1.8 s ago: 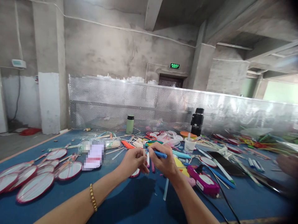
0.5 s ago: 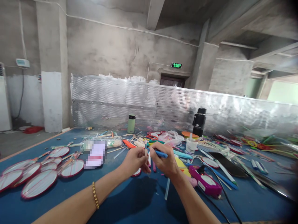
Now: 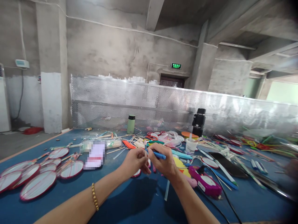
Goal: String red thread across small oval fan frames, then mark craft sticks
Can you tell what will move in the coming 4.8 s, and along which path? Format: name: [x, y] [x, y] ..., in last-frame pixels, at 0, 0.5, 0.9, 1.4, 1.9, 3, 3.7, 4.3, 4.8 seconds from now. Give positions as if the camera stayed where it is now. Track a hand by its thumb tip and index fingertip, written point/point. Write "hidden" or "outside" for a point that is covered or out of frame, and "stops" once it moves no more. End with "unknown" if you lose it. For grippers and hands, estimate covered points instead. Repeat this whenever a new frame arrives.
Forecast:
blue marker: [157, 154] [160, 154] [157, 154] [163, 150] hidden [145, 159] [145, 159] [145, 159] hidden
pink-purple marker: [154, 167] [154, 167] [154, 167] [154, 167] [154, 167] hidden [163, 140] [159, 153] [157, 154]
flat craft stick with colored marks: [146, 150] [146, 150] [146, 150] [144, 150] [136, 146] [139, 157] [139, 154] [142, 153] [143, 153]
left hand: [152, 159]/[147, 159] [151, 158]/[147, 160] [151, 159]/[147, 160] [148, 158]/[144, 159] [141, 149]/[138, 152] [145, 158]/[140, 163] [145, 159]/[140, 161] [148, 159]/[144, 162] [149, 160]/[144, 162]
right hand: [150, 151]/[149, 156] [151, 149]/[151, 155] [150, 150]/[150, 156] [155, 144]/[150, 144] [153, 155]/[146, 152] [153, 166]/[153, 168] [156, 139]/[153, 141] [152, 150]/[150, 152] [151, 152]/[148, 155]

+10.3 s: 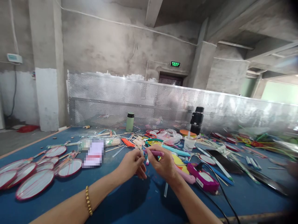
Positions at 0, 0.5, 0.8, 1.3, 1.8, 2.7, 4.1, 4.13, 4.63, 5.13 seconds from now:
pink-purple marker: [156, 153] [155, 153] [155, 152] [156, 153] [155, 152] [156, 153] [156, 153] [156, 153] [157, 150] [163, 145]
flat craft stick with colored marks: [142, 151] [143, 151] [143, 151] [143, 152] [143, 151] [143, 152] [142, 151] [142, 151] [146, 140] [155, 136]
left hand: [149, 157]/[143, 160] [149, 156]/[143, 160] [149, 157]/[144, 160] [149, 156]/[143, 160] [149, 156]/[143, 160] [149, 157]/[144, 161] [149, 157]/[143, 160] [149, 157]/[143, 160] [153, 147]/[154, 152] [80, 155]/[93, 151]
right hand: [149, 151]/[146, 154] [149, 151]/[146, 155] [149, 150]/[147, 154] [149, 151]/[147, 154] [149, 151]/[146, 154] [149, 152]/[146, 154] [149, 151]/[146, 154] [149, 150]/[146, 154] [147, 145]/[145, 146] [153, 139]/[153, 147]

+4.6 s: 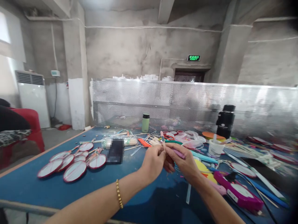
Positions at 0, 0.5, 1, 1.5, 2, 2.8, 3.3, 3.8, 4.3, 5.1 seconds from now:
pink-purple marker: [177, 153] [183, 149] [185, 149] [186, 149] [191, 149] [186, 149] [187, 150] [189, 150] [179, 147] [189, 154]
flat craft stick with colored marks: [163, 142] [173, 139] [174, 139] [174, 138] [180, 137] [175, 137] [175, 137] [178, 136] [168, 139] [165, 150]
left hand: [172, 150]/[173, 155] [104, 152]/[114, 149] [104, 155]/[115, 150] [117, 147]/[130, 141] [139, 157]/[148, 157] [101, 150]/[112, 148] [104, 149]/[114, 147] [164, 156]/[164, 157] [173, 148]/[171, 154] [172, 157]/[170, 165]
right hand: [165, 147]/[163, 148] [171, 142]/[172, 150] [172, 142]/[173, 150] [173, 142]/[173, 150] [176, 141]/[177, 148] [173, 142]/[172, 148] [173, 143]/[173, 147] [175, 142]/[175, 148] [166, 142]/[167, 147] [179, 149]/[175, 150]

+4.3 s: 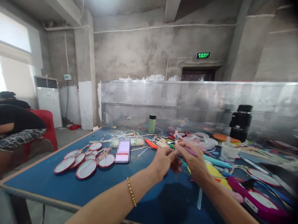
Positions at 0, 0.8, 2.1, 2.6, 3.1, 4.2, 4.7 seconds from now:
pink-purple marker: [188, 150] [199, 158] [192, 160] stops
flat craft stick with colored marks: [176, 141] [173, 152] stops
left hand: [182, 151]/[179, 157] [180, 160]/[178, 169] [180, 162]/[180, 171] stops
right hand: [174, 144]/[175, 150] [188, 152]/[184, 153] [182, 155]/[179, 156] [182, 155]/[179, 156] [183, 154]/[180, 156] [181, 155]/[178, 156] [183, 154]/[180, 157]

